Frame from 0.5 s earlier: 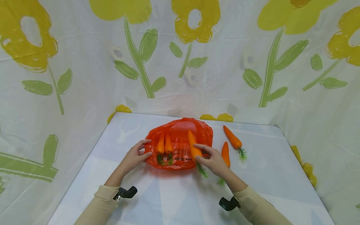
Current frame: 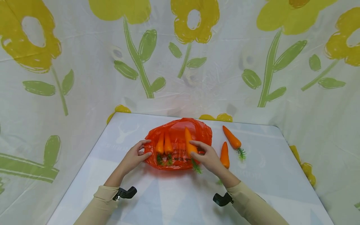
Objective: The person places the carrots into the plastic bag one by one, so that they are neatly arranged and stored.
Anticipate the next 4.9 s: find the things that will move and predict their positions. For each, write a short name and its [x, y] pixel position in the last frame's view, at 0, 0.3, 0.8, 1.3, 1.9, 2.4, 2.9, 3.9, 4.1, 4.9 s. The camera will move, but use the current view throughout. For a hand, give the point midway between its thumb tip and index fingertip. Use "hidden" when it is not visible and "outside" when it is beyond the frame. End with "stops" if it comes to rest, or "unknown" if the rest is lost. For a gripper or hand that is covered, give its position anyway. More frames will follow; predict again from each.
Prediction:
orange toy carrot with green leaves: [191, 146] [189, 143] [184, 141] [180, 139] [180, 138] [178, 141] [177, 143] stops
right hand: [189, 148] [186, 145] [181, 142] [178, 140] [177, 137] [174, 141] [173, 144] [172, 145] [173, 145] [175, 147]

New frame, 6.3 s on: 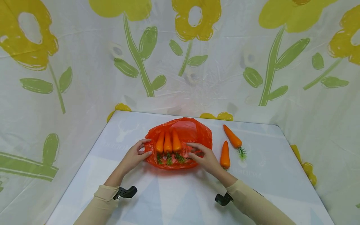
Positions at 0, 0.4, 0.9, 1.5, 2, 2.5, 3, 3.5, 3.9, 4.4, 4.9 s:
right hand: [187, 150] [191, 151] [198, 150] [205, 153] [211, 153] [218, 151] [223, 153] [224, 157] [222, 159] [221, 161] [222, 163]

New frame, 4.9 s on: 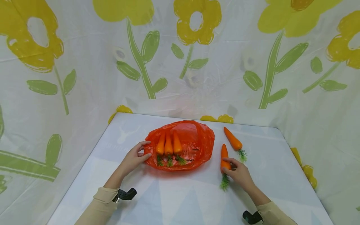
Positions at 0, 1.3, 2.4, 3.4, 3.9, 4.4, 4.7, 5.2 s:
orange toy carrot with green leaves: [225, 160] [228, 158] [228, 153] [225, 145] [221, 145] [215, 148] [211, 149] [204, 149]
right hand: [222, 165] [227, 162] [228, 158] [224, 152] [221, 152] [215, 155] [211, 156] [204, 156]

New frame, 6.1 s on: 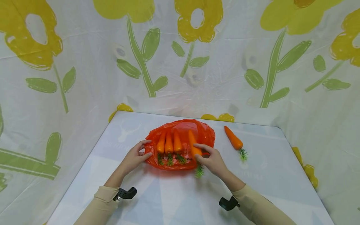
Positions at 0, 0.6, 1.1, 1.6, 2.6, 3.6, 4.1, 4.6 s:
orange toy carrot with green leaves: [195, 148] [191, 142] [188, 141] [187, 139] [186, 141] [184, 144] stops
right hand: [194, 151] [189, 144] [186, 143] [184, 140] [183, 142] [180, 146] stops

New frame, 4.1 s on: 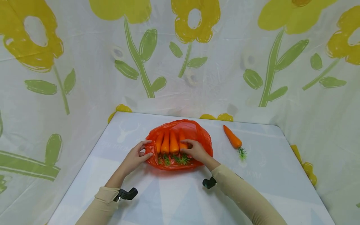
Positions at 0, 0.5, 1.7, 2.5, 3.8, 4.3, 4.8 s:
right hand: [179, 146] [180, 146] [187, 152] [195, 152] [212, 154] [220, 151] [227, 148]

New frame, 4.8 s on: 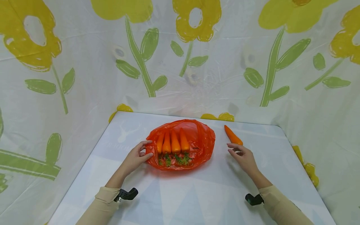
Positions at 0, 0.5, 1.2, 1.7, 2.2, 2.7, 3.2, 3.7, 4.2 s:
orange toy carrot with green leaves: [234, 138] [234, 138] [234, 138] [234, 139] [234, 138] [233, 139] [232, 143] [231, 147] [230, 148]
right hand: [228, 148] [232, 145] [238, 140] [240, 139] [237, 139] [233, 141] [230, 147] [228, 152] [229, 153]

